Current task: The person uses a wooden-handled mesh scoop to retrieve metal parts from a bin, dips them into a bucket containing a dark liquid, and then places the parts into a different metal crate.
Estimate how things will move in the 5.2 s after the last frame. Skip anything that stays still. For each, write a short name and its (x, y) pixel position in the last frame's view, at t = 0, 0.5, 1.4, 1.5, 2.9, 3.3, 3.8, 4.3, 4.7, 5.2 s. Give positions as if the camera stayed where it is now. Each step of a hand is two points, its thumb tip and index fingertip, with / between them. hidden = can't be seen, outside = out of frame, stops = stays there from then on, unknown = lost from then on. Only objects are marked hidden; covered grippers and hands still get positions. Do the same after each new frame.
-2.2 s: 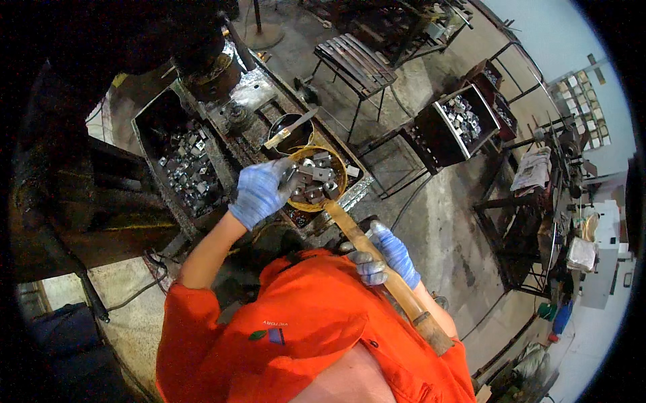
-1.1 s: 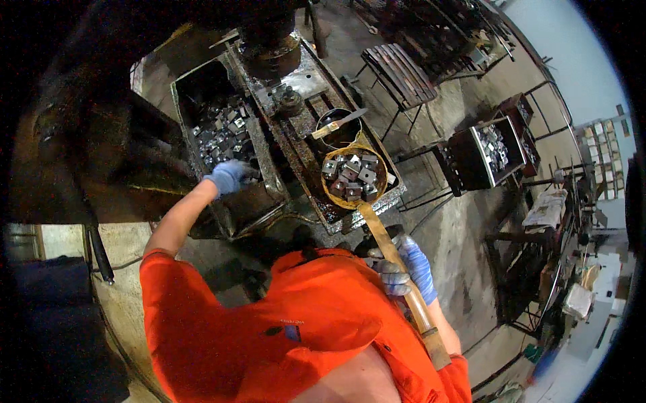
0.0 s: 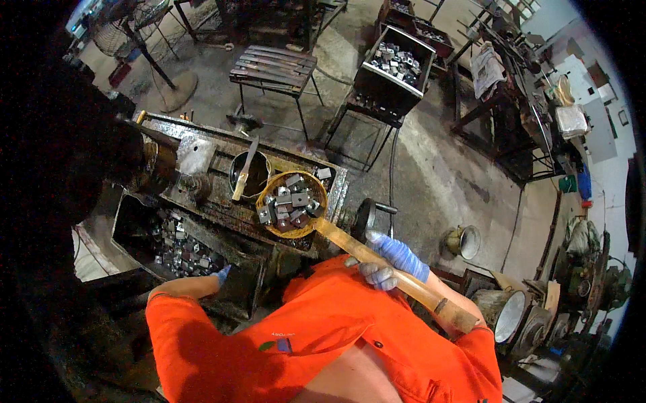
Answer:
batch of square metal parts: (291, 204) (290, 201) (292, 200) (292, 199) (289, 207) (287, 209) (296, 203) (295, 204) (297, 210) (303, 214)
handful of square metal parts: hidden hidden hidden hidden (255, 249) (299, 221) hidden hidden hidden hidden
left hand: (227, 271)/(229, 264) (226, 274)/(228, 267) (227, 273)/(230, 265) (227, 274)/(229, 266) (258, 252)/(251, 244) (309, 234)/(312, 227) (292, 224)/(289, 209) (277, 193)/(277, 173) (310, 160)/(310, 146) (321, 179)/(321, 165)
right hand: (373, 232)/(348, 263) (372, 229)/(350, 261) (375, 233)/(352, 262) (374, 233)/(352, 262) (372, 212)/(358, 247) (359, 209)/(347, 247) (374, 208)/(355, 246) (377, 211)/(356, 246) (374, 213)/(357, 248) (370, 216)/(353, 250)

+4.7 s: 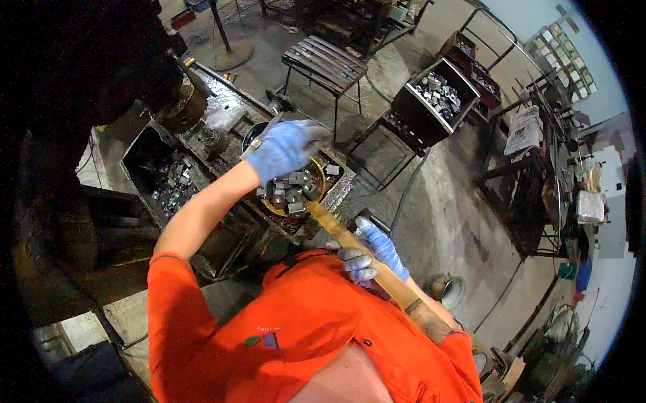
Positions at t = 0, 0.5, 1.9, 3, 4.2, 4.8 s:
wooden-handled yellow mesh scoop: (324, 218) (324, 218) (323, 220) (320, 221) (317, 222) (313, 229)
left hand: (319, 149)/(324, 137) (327, 175)/(332, 163) (322, 173)/(312, 159) (282, 166)/(284, 151) (317, 250)/(329, 242) (331, 235)/(347, 231)
right hand: (361, 218)/(333, 243) (357, 220)/(329, 245) (359, 223)/(334, 235) (355, 224)/(344, 242) (350, 232)/(337, 258) (337, 266)/(329, 287)

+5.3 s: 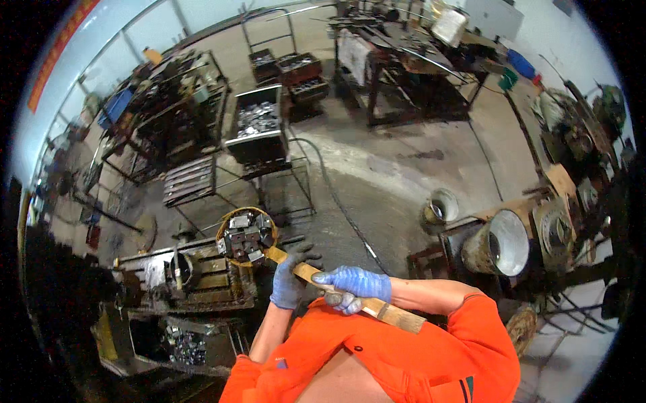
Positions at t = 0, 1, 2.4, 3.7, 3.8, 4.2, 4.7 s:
wooden-handled yellow mesh scoop: (282, 257) (491, 213) (473, 240) (463, 257) stops
batch of square metal parts: (246, 237) (497, 184) (482, 221) (482, 246) (484, 245) (484, 243) (480, 246)
shiny metal bucket: (498, 244) (498, 244) (478, 249) (476, 257) stops
left hand: (296, 255)/(308, 244) (492, 238)/(493, 243) (493, 214)/(492, 213) (504, 231)/(506, 231) (504, 231)/(506, 230) (503, 229)/(505, 227) (501, 228)/(502, 226)
right hand: (314, 276)/(328, 292) (502, 247)/(486, 250) (475, 256)/(464, 258) (455, 265)/(443, 264) (461, 265)/(448, 265) (462, 260)/(453, 261) (457, 267)/(447, 268)

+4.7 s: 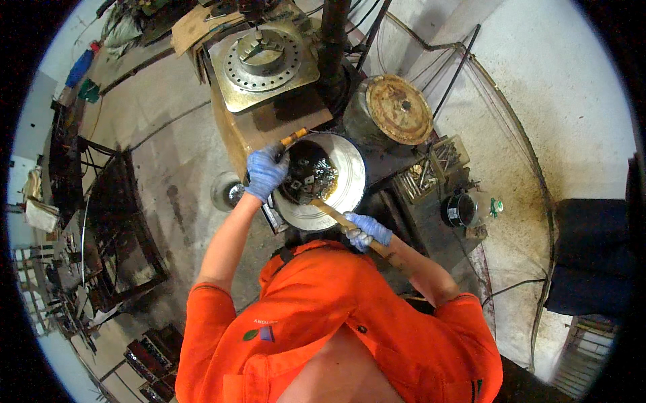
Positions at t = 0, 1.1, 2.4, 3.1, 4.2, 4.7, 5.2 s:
wooden-handled yellow mesh scoop: (325, 208) (345, 195) (341, 194) (330, 206) (346, 188) (332, 208) (338, 199)
left hand: (287, 153)/(282, 149) (288, 157)/(284, 150) (280, 160)/(277, 154) (276, 159)/(273, 153) (287, 160)/(282, 154) (282, 163)/(278, 154) (275, 167)/(272, 160)
right hand: (345, 214)/(348, 230) (364, 194)/(369, 207) (349, 207)/(362, 220) (340, 217)/(344, 232) (359, 203)/(370, 213) (352, 208)/(356, 223) (348, 207)/(359, 218)

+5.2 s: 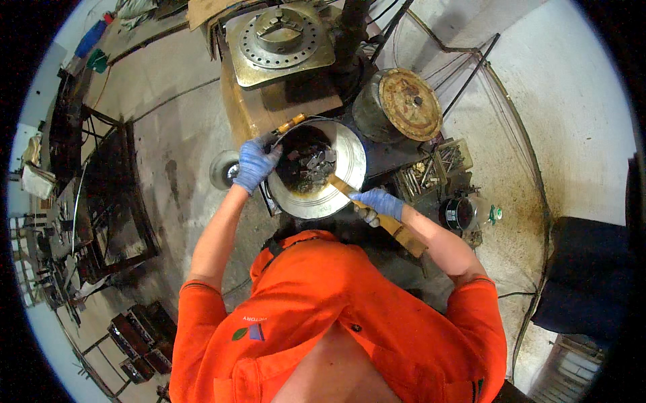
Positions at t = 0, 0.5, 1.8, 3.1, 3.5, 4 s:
wooden-handled yellow mesh scoop: (340, 184) (337, 188) (333, 195) (328, 192) (325, 189) (335, 190)
right hand: (350, 194)/(360, 207) (354, 189)/(358, 206) (331, 202)/(341, 217) (343, 201)/(346, 217) (337, 202)/(341, 218) (340, 207)/(350, 221)

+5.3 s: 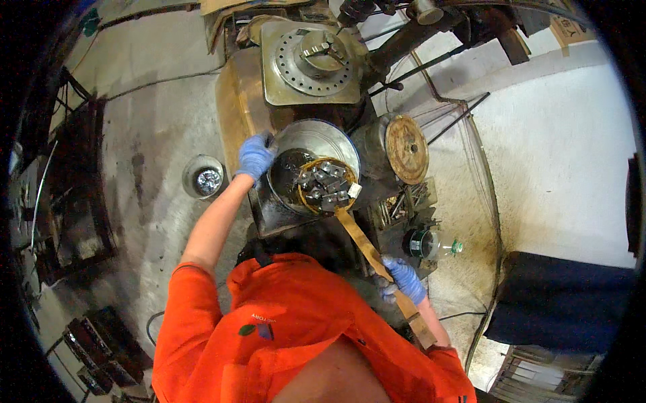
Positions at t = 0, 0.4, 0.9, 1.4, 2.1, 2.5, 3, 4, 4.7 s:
wooden-handled yellow mesh scoop: (347, 221) (345, 220) (344, 222) (364, 227) (357, 226) (352, 223) (349, 222) stops
batch of square metal parts: (326, 185) (326, 184) (326, 184) (356, 194) (343, 188) (334, 186) (330, 185) stops
shiny metal bucket: (312, 166) (309, 165) (304, 163) (286, 156) (295, 157) (301, 162) stops
left hand: (277, 143)/(270, 139) (273, 138)/(265, 135) (269, 141)/(261, 136) (259, 133)/(251, 134) (260, 138)/(254, 131) (268, 138)/(258, 134) stops
right hand: (383, 255)/(377, 272) (379, 258)/(371, 263) (372, 260)/(360, 270) (373, 257)/(365, 273) (374, 263)/(366, 276) (380, 260)/(371, 273) (379, 259)/(368, 273) (376, 259)/(363, 271) (375, 258)/(361, 268)

